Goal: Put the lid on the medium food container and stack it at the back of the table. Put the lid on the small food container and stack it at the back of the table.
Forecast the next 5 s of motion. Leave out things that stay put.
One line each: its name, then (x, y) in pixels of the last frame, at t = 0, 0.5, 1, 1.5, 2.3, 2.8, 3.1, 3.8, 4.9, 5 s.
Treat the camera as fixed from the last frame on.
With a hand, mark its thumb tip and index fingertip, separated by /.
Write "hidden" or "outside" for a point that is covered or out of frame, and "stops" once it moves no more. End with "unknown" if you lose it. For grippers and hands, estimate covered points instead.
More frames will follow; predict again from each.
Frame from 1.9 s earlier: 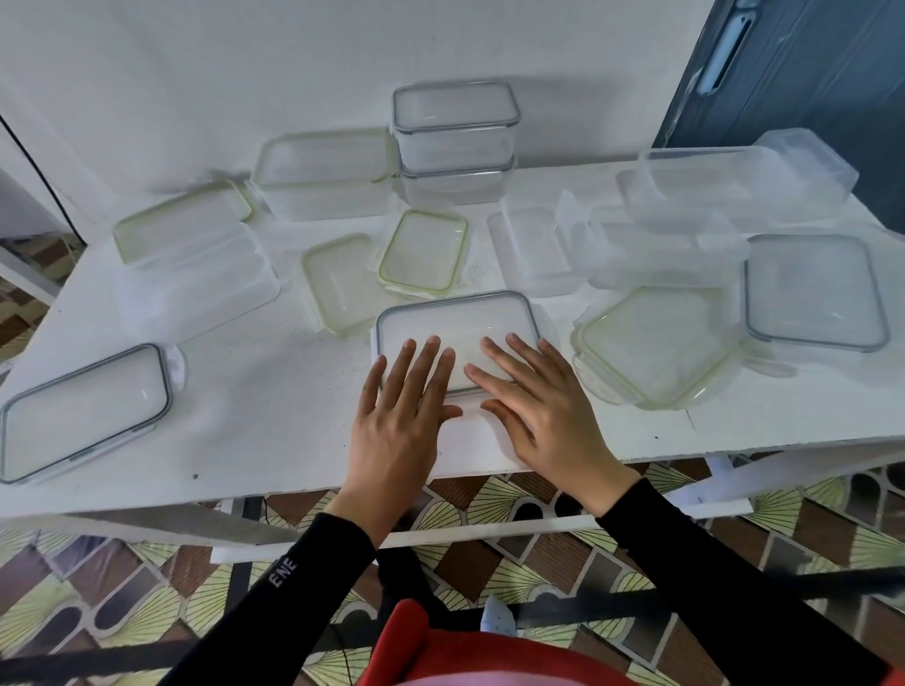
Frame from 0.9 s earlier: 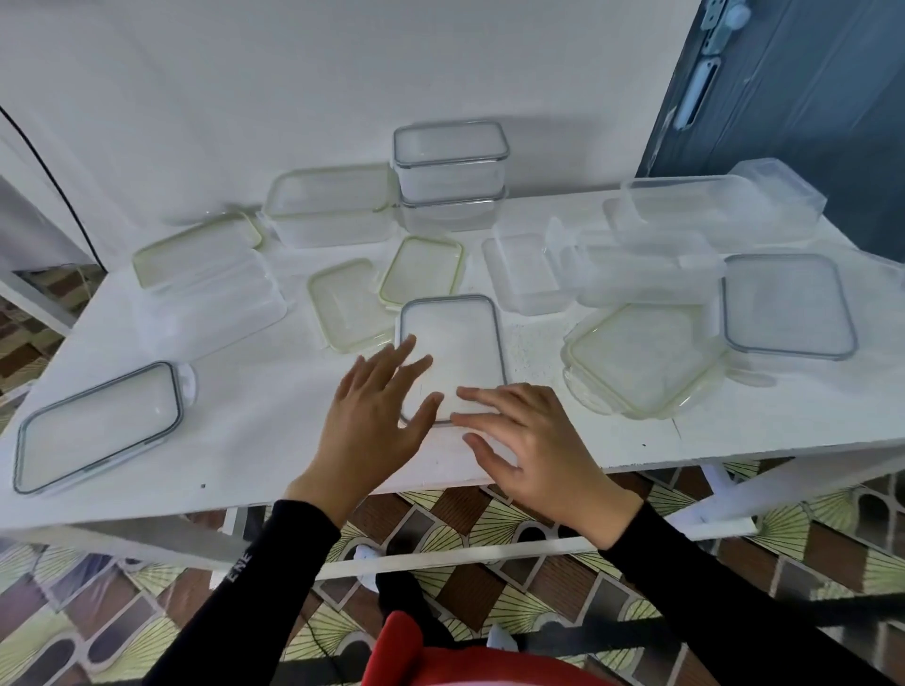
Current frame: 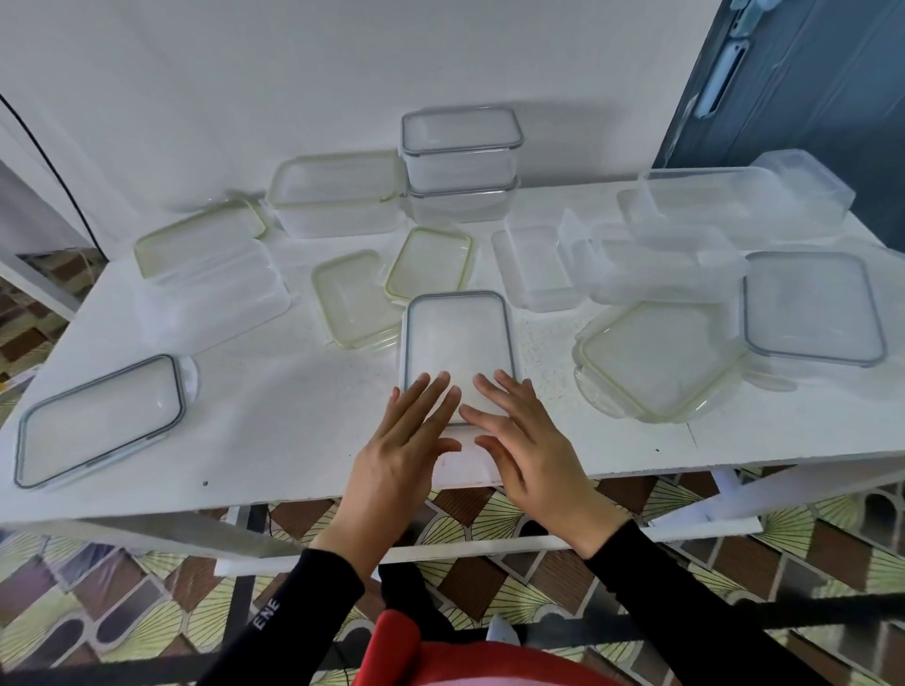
clear container with grey-rimmed lid: (458, 359) (470, 368) (462, 292) (458, 93) stops
small green-rimmed lid: (428, 265) (428, 265) (428, 265) (428, 265) (428, 265) (420, 245) (492, 339) (481, 350) (470, 341) (470, 342)
small clear container: (537, 266) (537, 266) (537, 266) (537, 266) (537, 266) (474, 349) (492, 373) (482, 369) (470, 358) (469, 359)
left hand: (454, 437)/(453, 388) (372, 410)/(375, 371) (446, 370)/(361, 295) (432, 129)/(383, 98) (418, 282)/(360, 268) (375, 274)/(363, 252) (417, 374)/(434, 363) (406, 358)/(391, 356) (473, 397)/(466, 347) (470, 402)/(464, 352)
right hand: (482, 431)/(465, 401) (521, 366)/(524, 322) (502, 340)/(537, 265) (491, 119)/(512, 96) (512, 291)/(500, 258) (523, 402)/(485, 378) (601, 364)/(581, 348) (549, 354)/(564, 330) (481, 403)/(470, 357) (491, 397)/(473, 356)

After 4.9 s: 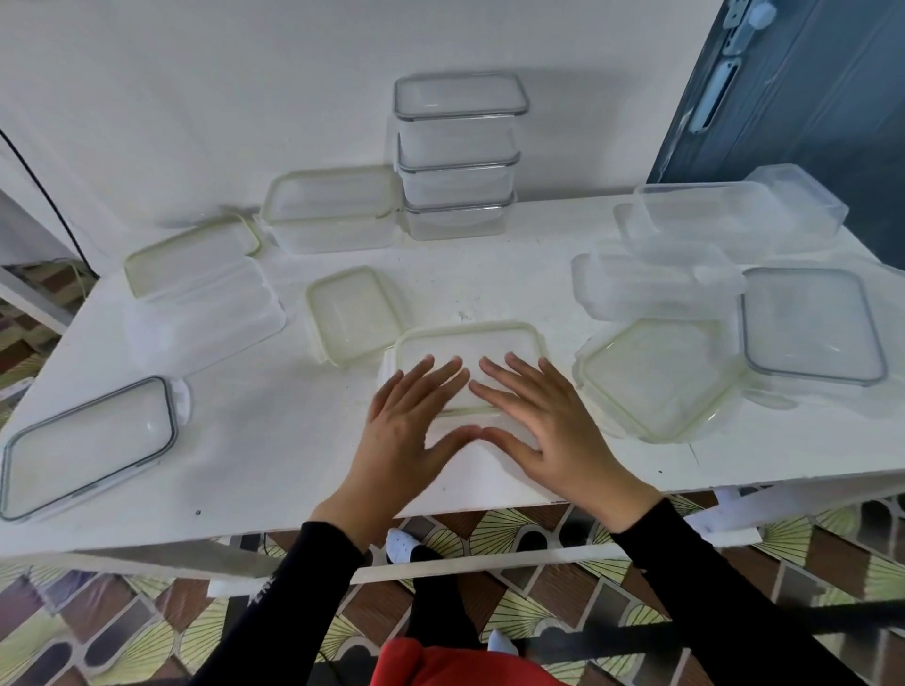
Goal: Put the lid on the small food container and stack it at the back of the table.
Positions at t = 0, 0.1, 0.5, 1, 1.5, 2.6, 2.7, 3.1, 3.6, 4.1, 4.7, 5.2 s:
left hand: (473, 421)/(465, 369) (470, 426)/(464, 374) (465, 417)/(463, 373) (467, 416)/(463, 374) (457, 390)/(466, 365) (469, 428)/(461, 374) (468, 422)/(462, 373) (424, 438)/(471, 389) (459, 428)/(452, 376) (457, 423)/(450, 376) (419, 410)/(457, 375) (462, 436)/(447, 371)
right hand: (481, 427)/(470, 380) (491, 421)/(473, 378) (495, 412)/(474, 381) (490, 351)/(478, 338) (483, 448)/(499, 388) (479, 431)/(471, 397) (481, 428)/(471, 396) (523, 392)/(500, 369) (488, 420)/(479, 388) (488, 414)/(481, 385) (532, 391)/(509, 369) (481, 433)/(470, 399)

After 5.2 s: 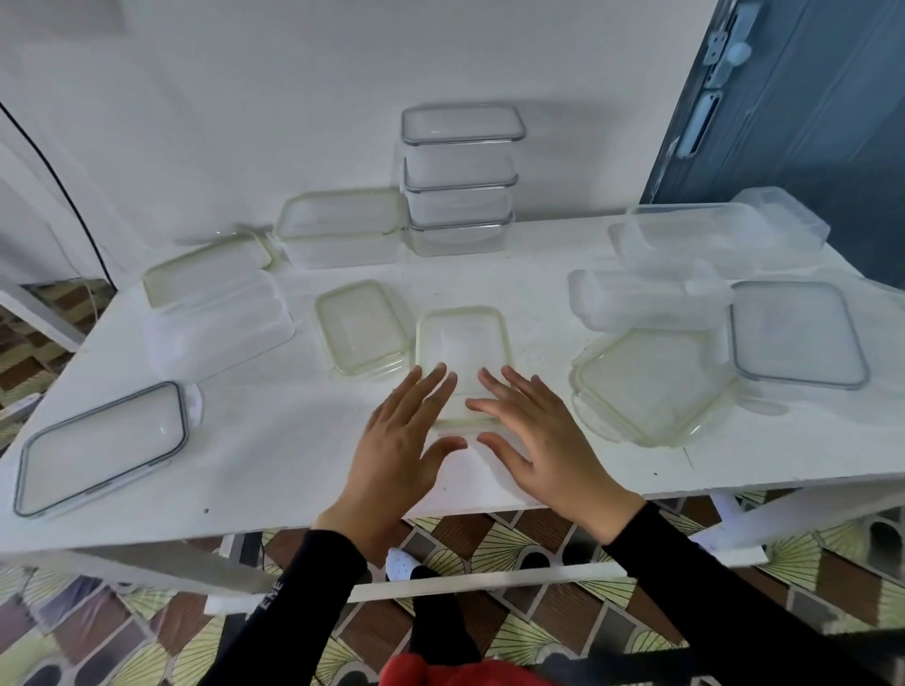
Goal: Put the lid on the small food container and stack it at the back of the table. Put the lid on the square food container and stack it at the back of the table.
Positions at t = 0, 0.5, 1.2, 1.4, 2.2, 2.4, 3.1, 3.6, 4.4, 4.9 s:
small green-rimmed lid: (464, 365) (465, 365) (496, 336) (522, 294) (573, 197) (570, 195) stops
small clear container: (464, 378) (465, 377) (495, 348) (520, 307) (571, 213) (569, 210) (560, 212) stops
medium clear container: (648, 298) (648, 298) (648, 298) (648, 298) (614, 283) (574, 284) (561, 290) (517, 323) (476, 368) (463, 368)
grey-rimmed lid: (797, 334) (797, 334) (797, 334) (797, 334) (797, 334) (797, 334) (790, 323) (740, 300) (592, 326) (469, 351)
left hand: (463, 436)/(449, 374) (454, 429)/(451, 374) (476, 392)/(472, 359) (522, 345)/(497, 321) (554, 229)/(572, 209) (555, 221)/(554, 206) (575, 285)/(566, 295) (491, 368)/(493, 360) (444, 395)/(451, 386) (393, 327)/(399, 344)
right hand: (481, 432)/(471, 401) (481, 425)/(468, 390) (495, 398)/(478, 357) (514, 359)/(504, 313) (602, 327)/(587, 319) (578, 334)/(558, 329) (724, 320)/(765, 318) (679, 328)/(739, 283) (552, 361)/(596, 310) (484, 415)/(468, 334)

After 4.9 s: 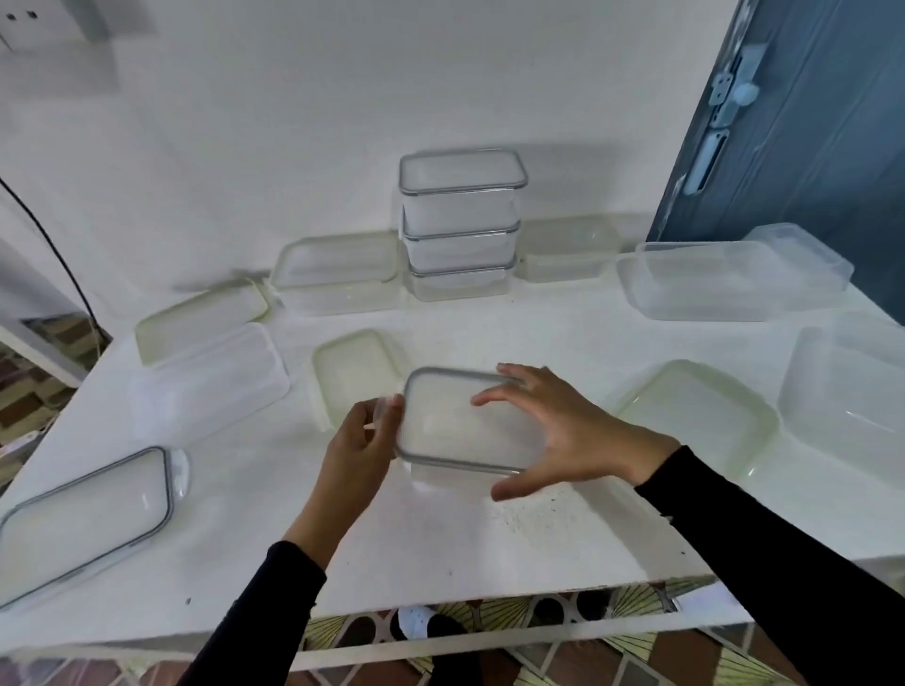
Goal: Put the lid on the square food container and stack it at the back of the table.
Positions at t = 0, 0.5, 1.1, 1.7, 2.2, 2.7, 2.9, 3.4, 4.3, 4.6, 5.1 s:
medium clear container: (468, 437) (483, 449) (480, 465) (478, 459) (481, 452) (478, 442) (478, 445) (479, 443) (478, 440) (478, 443) (478, 434)
grey-rimmed lid: (474, 420) (484, 431) (482, 445) (478, 440) (482, 437) (478, 428) (478, 428) (479, 427) stops
left hand: (391, 395)/(399, 408) (420, 430)/(412, 444) (408, 446)/(401, 457) (478, 503)/(461, 440) (465, 497)/(485, 449) (465, 476)/(474, 437) (478, 517)/(474, 443) (481, 510)/(472, 445) (477, 507)/(473, 446) (468, 502)/(465, 437) (437, 405)/(441, 423)
right hand: (492, 495)/(472, 398) (545, 420)/(557, 397) (541, 431)/(565, 466) (511, 497)/(495, 452) (505, 399)/(494, 408) (497, 500)/(498, 449) (493, 509)/(486, 464) (496, 506)/(486, 461) (491, 503)/(488, 461) (488, 508)/(486, 470) (503, 426)/(511, 398)

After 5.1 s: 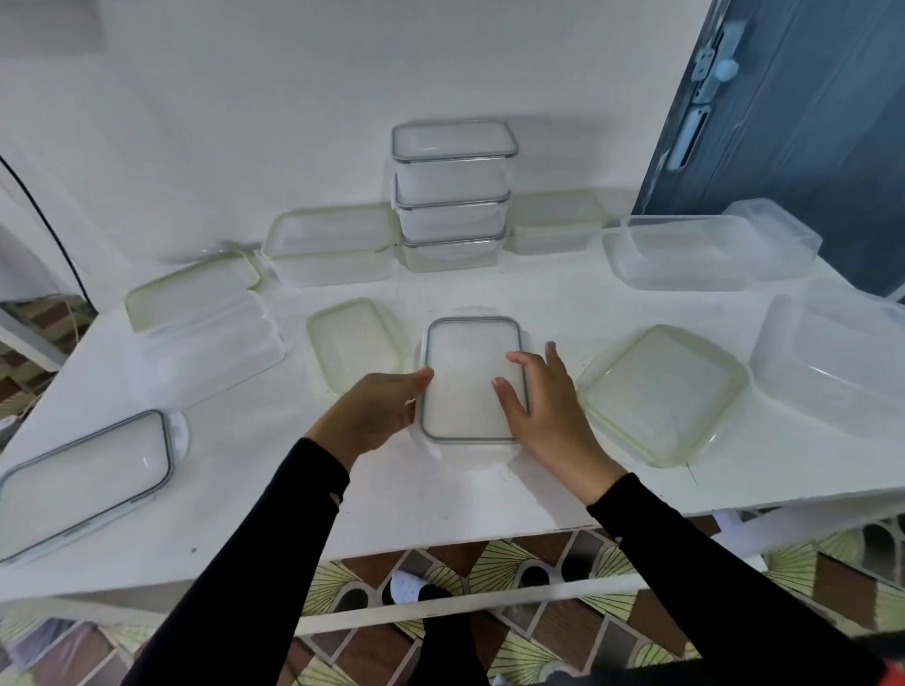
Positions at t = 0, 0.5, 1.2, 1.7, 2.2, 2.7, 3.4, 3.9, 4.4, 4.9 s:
left hand: (432, 364)/(436, 383) (431, 367)/(433, 374) (431, 368)/(432, 375) (476, 457)/(472, 397) (474, 450)/(469, 398) (474, 439)/(486, 403) (456, 444)/(442, 389) (456, 445)/(443, 391) (467, 405)/(469, 373) (491, 466)/(480, 400)
right hand: (496, 381)/(503, 357) (502, 366)/(513, 349) (498, 375)/(517, 372) (488, 459)/(477, 407) (488, 448)/(477, 411) (488, 342)/(471, 347) (484, 437)/(477, 398) (496, 370)/(479, 369) (513, 434)/(497, 400) (505, 452)/(490, 409)

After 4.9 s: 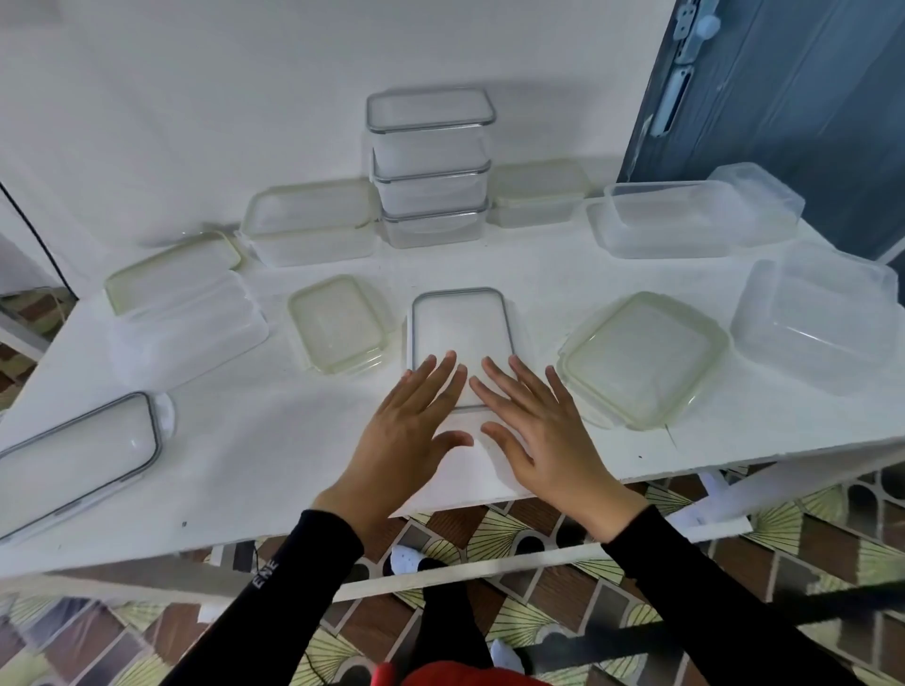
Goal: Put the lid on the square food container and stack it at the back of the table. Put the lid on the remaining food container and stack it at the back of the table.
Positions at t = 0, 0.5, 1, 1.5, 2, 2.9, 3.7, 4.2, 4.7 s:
medium clear container: (461, 362) (464, 356) (442, 371) (429, 377) (428, 378) (250, 239) (227, 95) (391, 59) (365, 50)
grey-rimmed lid: (461, 349) (465, 343) (441, 359) (428, 363) (426, 364) (240, 219) (211, 67) (379, 26) (363, 25)
left hand: (472, 433)/(460, 370) (470, 427)/(461, 367) (381, 409)/(414, 388) (429, 418)/(414, 367) (430, 417)/(414, 368) (264, 303)/(232, 238) (243, 159)/(212, 99) (378, 95)/(365, 48) (244, 221)/(247, 194)
right hand: (485, 419)/(471, 378) (485, 419)/(471, 381) (509, 379)/(487, 363) (453, 413)/(441, 369) (453, 411)/(442, 373) (307, 292)/(320, 243) (290, 153)/(292, 117) (441, 83)/(445, 64) (313, 203)/(300, 171)

